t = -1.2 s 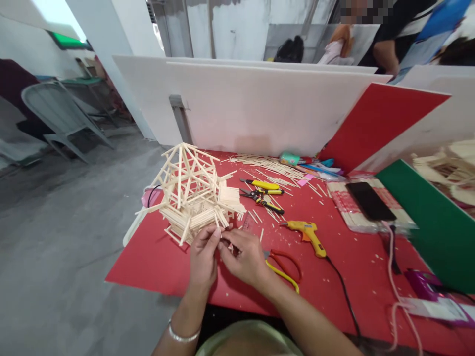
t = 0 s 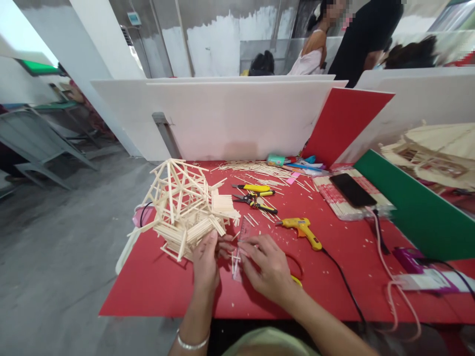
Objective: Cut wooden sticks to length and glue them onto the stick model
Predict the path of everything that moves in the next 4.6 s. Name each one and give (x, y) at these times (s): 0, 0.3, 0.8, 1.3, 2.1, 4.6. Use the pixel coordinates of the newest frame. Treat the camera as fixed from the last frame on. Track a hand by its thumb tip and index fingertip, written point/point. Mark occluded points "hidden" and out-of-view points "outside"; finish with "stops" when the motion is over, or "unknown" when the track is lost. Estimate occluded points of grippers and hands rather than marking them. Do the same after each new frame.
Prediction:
left hand: (218, 231)/(225, 236) (215, 231)/(222, 235) (212, 232)/(221, 234) (213, 231)/(223, 231) (211, 228)/(220, 225) unknown
right hand: (246, 257)/(239, 246) (234, 259)/(224, 245) (232, 254)/(222, 243) (231, 249)/(221, 228) (225, 244)/(216, 223) (224, 245)/(215, 223)

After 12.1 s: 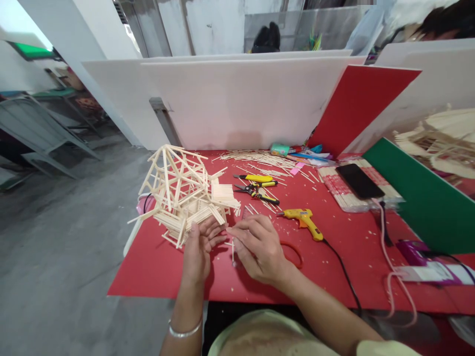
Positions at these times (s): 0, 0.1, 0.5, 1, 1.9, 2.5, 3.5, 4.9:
left hand: (197, 219)/(215, 219) (197, 219)/(214, 218) (204, 213)/(223, 214) (202, 214)/(221, 214) (203, 214)/(221, 214) (203, 214)/(221, 213) (204, 216)/(223, 217) (241, 243)/(242, 248)
right hand: (239, 243)/(228, 232) (238, 243)/(227, 231) (237, 239)/(226, 226) (227, 233)/(220, 218) (227, 234)/(220, 217) (229, 234)/(224, 217) (252, 233)/(250, 233) (305, 223)/(306, 213)

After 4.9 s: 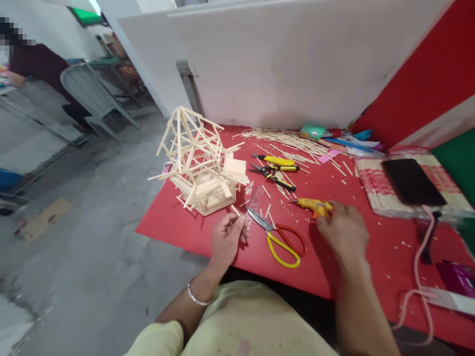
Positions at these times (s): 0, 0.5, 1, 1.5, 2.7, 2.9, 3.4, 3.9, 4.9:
yellow hot glue gun: (315, 207) (315, 207) (312, 170) (229, 166) (221, 171) (218, 170) (223, 168) (230, 170) (222, 171)
short wooden stick: (235, 211) (214, 202) (218, 195) (217, 190) stops
left hand: (242, 217)/(243, 222) (218, 210)/(219, 208) (219, 202)/(223, 204) (217, 197)/(223, 200) (218, 198)/(224, 202) (218, 197)/(224, 201) (219, 194)/(225, 201) stops
right hand: (319, 214)/(323, 204) (320, 218)/(326, 216) (299, 194)/(321, 193) (248, 176)/(254, 164) (245, 177)/(243, 163) (243, 175)/(241, 161) (242, 176)/(246, 160) (248, 180)/(254, 162) (242, 181)/(246, 168)

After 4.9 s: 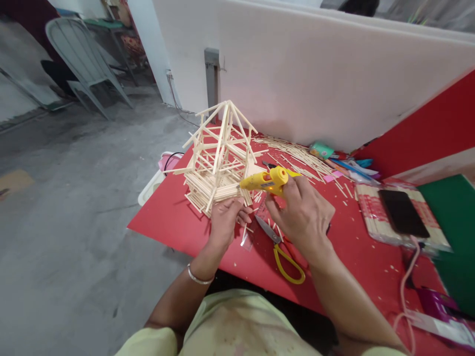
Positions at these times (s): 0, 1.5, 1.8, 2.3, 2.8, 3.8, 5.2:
yellow hot glue gun: (267, 181) (271, 182) (269, 182) (269, 182) (270, 182) (334, 230) (341, 236)
left hand: (245, 198)/(246, 207) (255, 206)/(250, 206) (254, 206)/(251, 204) (253, 205)/(250, 204) (253, 205)/(248, 206) (219, 227)/(217, 220) (220, 223)/(218, 222)
right hand: (275, 192)/(281, 180) (277, 194)/(285, 181) (275, 193)/(283, 181) (275, 193)/(283, 182) (276, 195)/(285, 185) (336, 243)/(342, 244) (258, 249)/(253, 250)

